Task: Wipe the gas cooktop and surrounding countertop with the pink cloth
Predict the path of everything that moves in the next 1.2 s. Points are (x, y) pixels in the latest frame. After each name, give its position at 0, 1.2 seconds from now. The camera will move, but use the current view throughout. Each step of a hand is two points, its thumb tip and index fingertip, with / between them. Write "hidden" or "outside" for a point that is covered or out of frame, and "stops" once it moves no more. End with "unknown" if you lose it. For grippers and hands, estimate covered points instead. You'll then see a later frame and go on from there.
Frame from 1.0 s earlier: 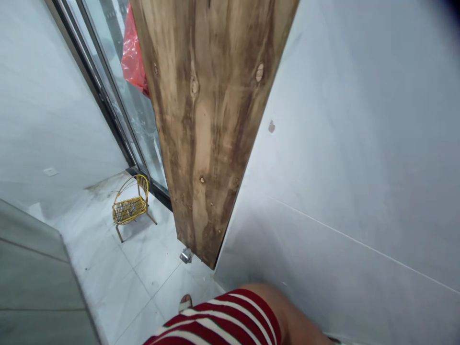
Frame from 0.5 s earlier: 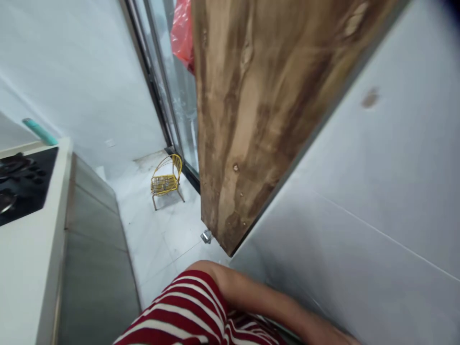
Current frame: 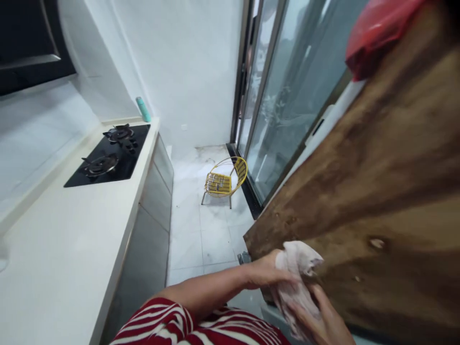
pink cloth: (296, 283) (206, 161)
left hand: (305, 288)/(307, 271) (199, 161)/(197, 163)
right hand: (290, 302)/(296, 291) (212, 154)/(210, 160)

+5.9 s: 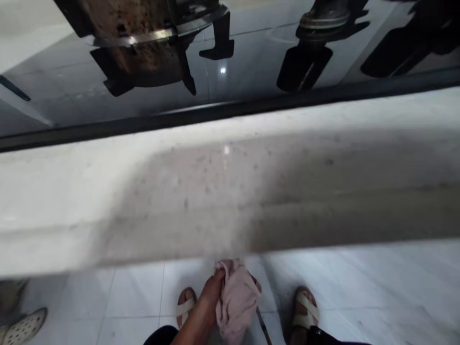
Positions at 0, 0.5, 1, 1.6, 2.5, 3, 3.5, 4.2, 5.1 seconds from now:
pink cloth: hidden (233, 305) (217, 333) outside hidden hidden hidden (102, 231) outside

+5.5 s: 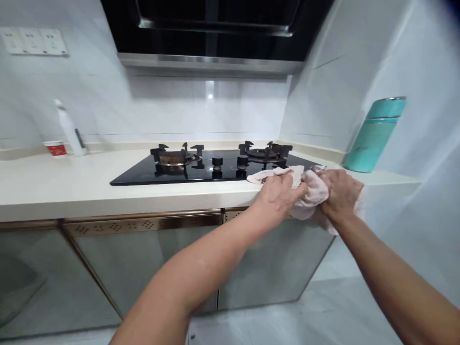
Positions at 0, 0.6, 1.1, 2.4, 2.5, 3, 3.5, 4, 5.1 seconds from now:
pink cloth: (308, 192) (143, 207) (90, 217) (303, 196) (294, 199) (191, 207) (90, 212) (172, 203) (254, 198)
left hand: (292, 193)/(301, 185) (109, 213)/(110, 184) (66, 232)/(60, 188) (294, 200)/(300, 187) (284, 203)/(290, 186) (165, 203)/(168, 183) unknown

